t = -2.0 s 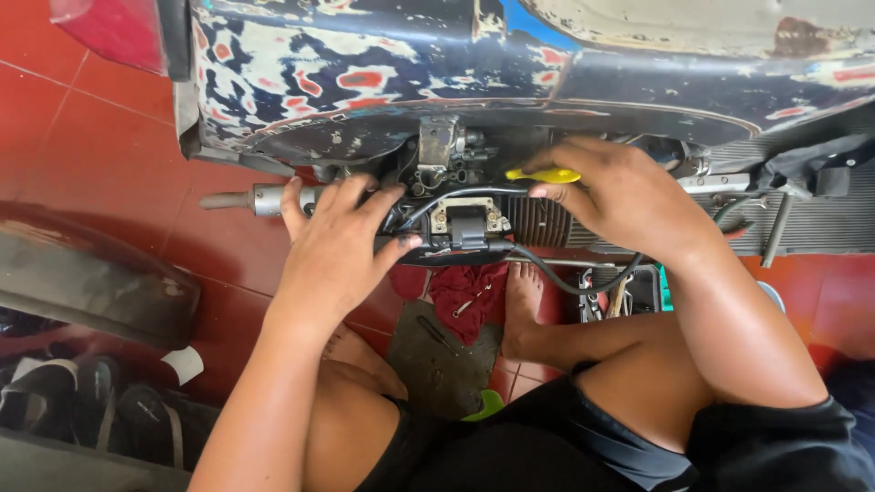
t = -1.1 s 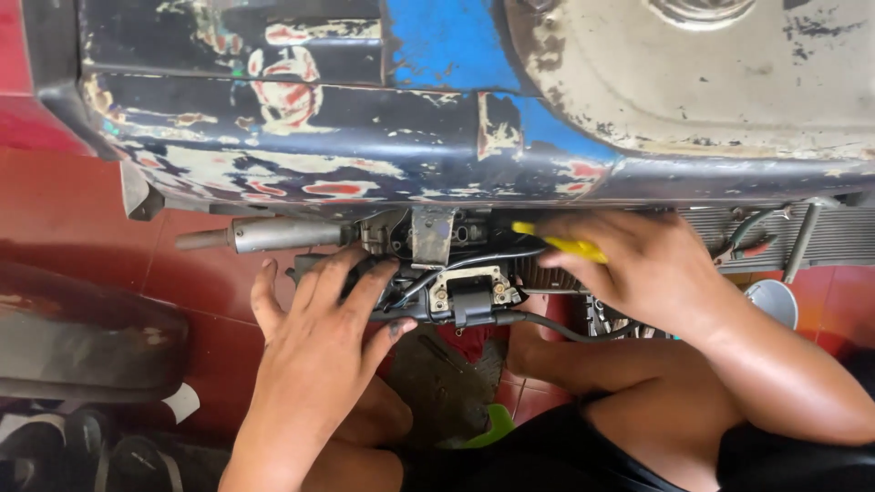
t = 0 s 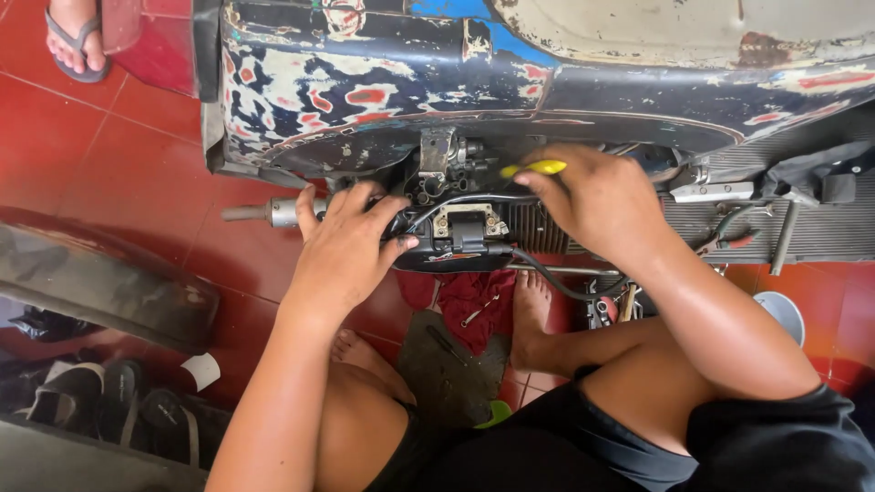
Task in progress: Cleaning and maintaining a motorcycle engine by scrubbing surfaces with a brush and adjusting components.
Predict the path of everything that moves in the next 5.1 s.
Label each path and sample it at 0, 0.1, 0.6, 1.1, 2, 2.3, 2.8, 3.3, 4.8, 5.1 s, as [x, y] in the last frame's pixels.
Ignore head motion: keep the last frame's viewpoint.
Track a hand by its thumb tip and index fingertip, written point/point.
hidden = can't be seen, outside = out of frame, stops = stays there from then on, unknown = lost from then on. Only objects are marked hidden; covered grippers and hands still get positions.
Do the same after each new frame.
yellow-handled paintbrush: [522, 169] [524, 169] [511, 177] [566, 253] [491, 319] [493, 321] [549, 278] [487, 320] [455, 328] [469, 324]
left hand: [405, 242]/[402, 209] [404, 243]/[403, 208] [403, 243]/[404, 209] [409, 240]/[406, 203] [407, 228]/[405, 196] [403, 227]/[399, 196] [406, 221]/[401, 191] [401, 226]/[398, 196] [396, 231]/[387, 201] [402, 234]/[392, 207]
right hand: [522, 178]/[530, 169] [523, 184]/[527, 167] [511, 188]/[517, 175] [581, 275]/[608, 285] [502, 345]/[495, 336] [503, 344]/[497, 330] [548, 296]/[549, 282] [493, 333]/[493, 323] [460, 342]/[458, 334] [472, 350]/[480, 347]

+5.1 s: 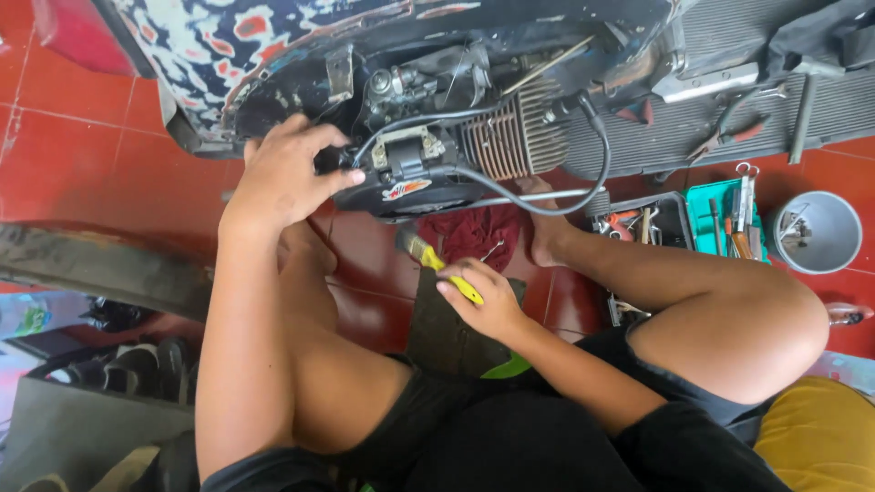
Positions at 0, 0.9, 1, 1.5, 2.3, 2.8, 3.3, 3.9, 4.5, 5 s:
yellow-handled paintbrush: [436, 262] [577, 118] [598, 106] [523, 171] [500, 158] [500, 148] [493, 153] [546, 155] [548, 149] [560, 159]
left hand: [352, 176]/[343, 153] [358, 175]/[349, 144] [358, 178]/[350, 147] [359, 181]/[353, 148] [362, 179]/[351, 144] [358, 181]/[352, 145] [358, 186]/[353, 136] stops
right hand: [441, 287]/[451, 284] [597, 139]/[590, 119] [605, 111]/[608, 101] [518, 185]/[517, 176] [501, 173]/[496, 156] [494, 150]/[497, 142] [489, 151]/[494, 155] [540, 154]/[543, 146] [544, 160]/[540, 142] [555, 160]/[558, 158]

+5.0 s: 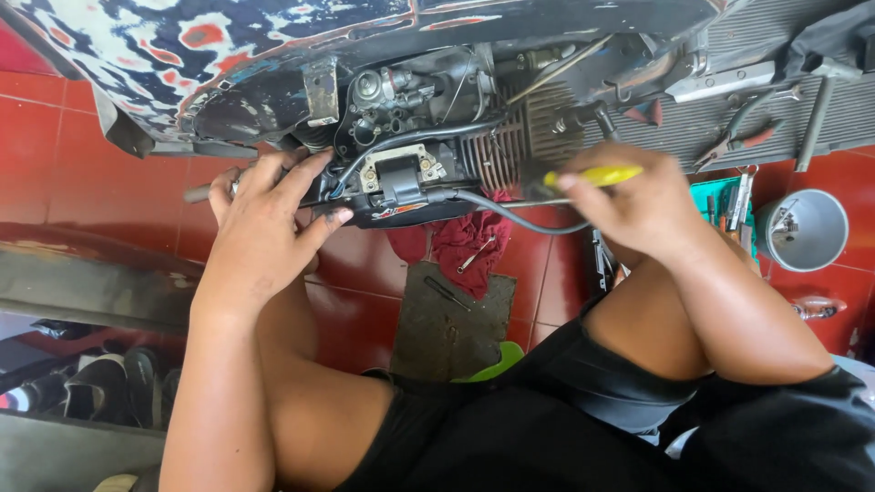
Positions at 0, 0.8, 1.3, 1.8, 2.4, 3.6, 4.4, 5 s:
yellow-handled paintbrush: [571, 179] [585, 175] [549, 119] [588, 136] [558, 136] [545, 160] [538, 197] [584, 126]
right hand: [565, 180]/[568, 177] [578, 189]/[584, 176] [552, 138]/[549, 109] [612, 135]/[601, 122] [566, 139]/[562, 127] [546, 172]/[544, 169] [552, 221]/[539, 195] [600, 146]/[596, 115]

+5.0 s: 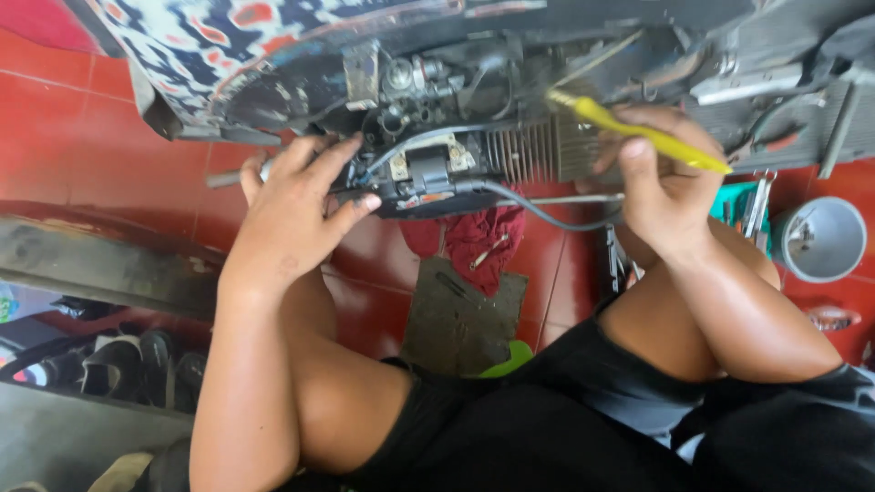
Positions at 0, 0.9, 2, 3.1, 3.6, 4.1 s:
yellow-handled paintbrush: [612, 123] [664, 80] [557, 68] [571, 92] [504, 100] [511, 115]
left hand: [370, 204]/[355, 144] [558, 131]/[545, 130] [512, 298]/[513, 276] [524, 269]/[527, 236] [485, 231]/[487, 186] [444, 174]/[440, 138]
right hand: [627, 143]/[624, 113] [669, 88]/[667, 64] [566, 64]/[564, 62] [571, 106]/[574, 84] [502, 115]/[502, 95] [514, 138]/[510, 111]

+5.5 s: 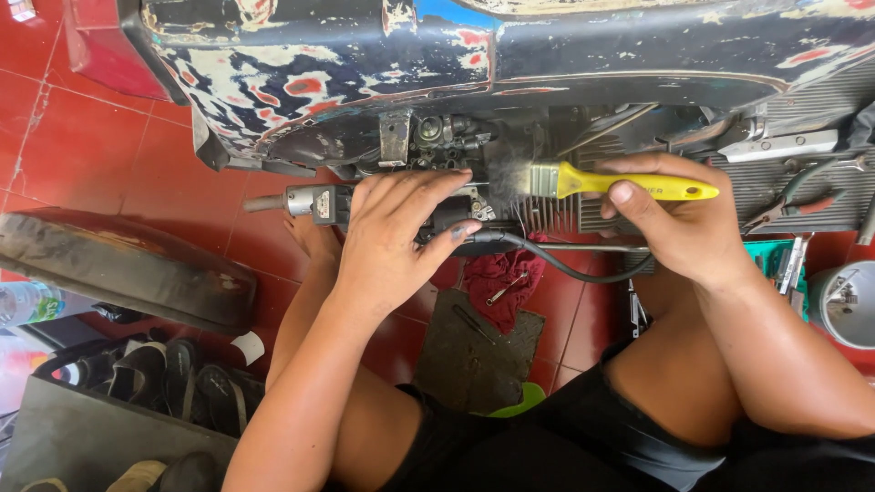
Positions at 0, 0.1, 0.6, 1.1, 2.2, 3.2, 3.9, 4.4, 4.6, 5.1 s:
yellow-handled paintbrush: [602, 183] [604, 178] [540, 189] [522, 178] [541, 149] [538, 160] [513, 162] [500, 156] [503, 158] [527, 151]
left hand: [477, 232]/[467, 177] [473, 232]/[466, 188] [487, 249]/[478, 200] [484, 246]/[476, 200] [416, 198]/[434, 185] [391, 202]/[391, 178] [402, 210]/[396, 182] [403, 216]/[396, 184] [404, 217]/[398, 186] [414, 233]/[407, 196]
right hand: [617, 193]/[609, 170] [617, 189]/[617, 165] [540, 200]/[536, 181] [520, 189]/[517, 176] [536, 161]/[535, 137] [536, 178]/[537, 161] [511, 173]/[514, 153] [498, 161]/[501, 146] [500, 163]/[506, 153] [519, 170]/[525, 141]

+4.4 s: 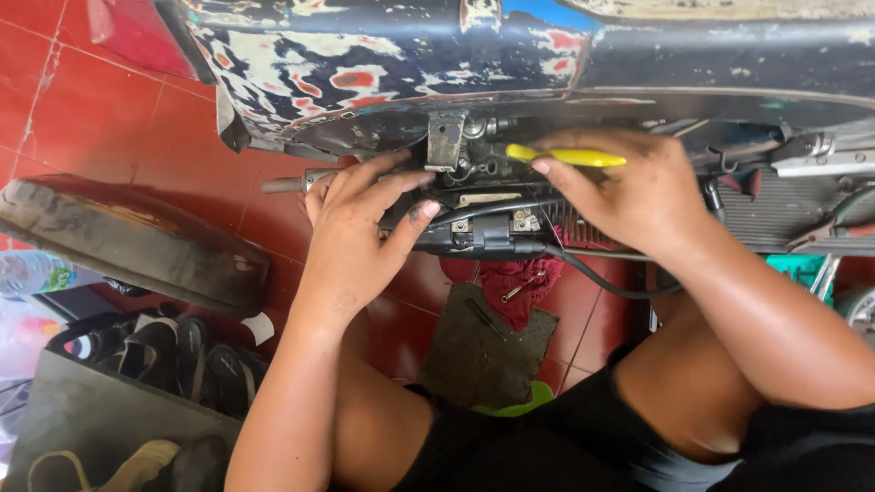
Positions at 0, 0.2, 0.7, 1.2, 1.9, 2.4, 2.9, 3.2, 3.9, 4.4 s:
yellow-handled paintbrush: [544, 156] [550, 159] [581, 155] [606, 198] [607, 213] [585, 147] [570, 282] [623, 237] [503, 292] [450, 326]
left hand: [437, 215]/[430, 179] [438, 217]/[433, 182] [449, 234]/[441, 193] [460, 264]/[441, 204] [448, 267]/[454, 199] [473, 233]/[455, 177] [442, 196]/[430, 157] [431, 188]/[420, 156] [395, 177]/[373, 149] [403, 180]/[388, 150]
right hand: [542, 162]/[546, 145] [547, 164]/[553, 154] [570, 175]/[580, 144] [600, 208]/[607, 186] [595, 233]/[585, 201] [584, 155]/[590, 131] [570, 295]/[573, 280] [623, 242]/[631, 238] [505, 298]/[502, 282] [446, 356]/[440, 328]

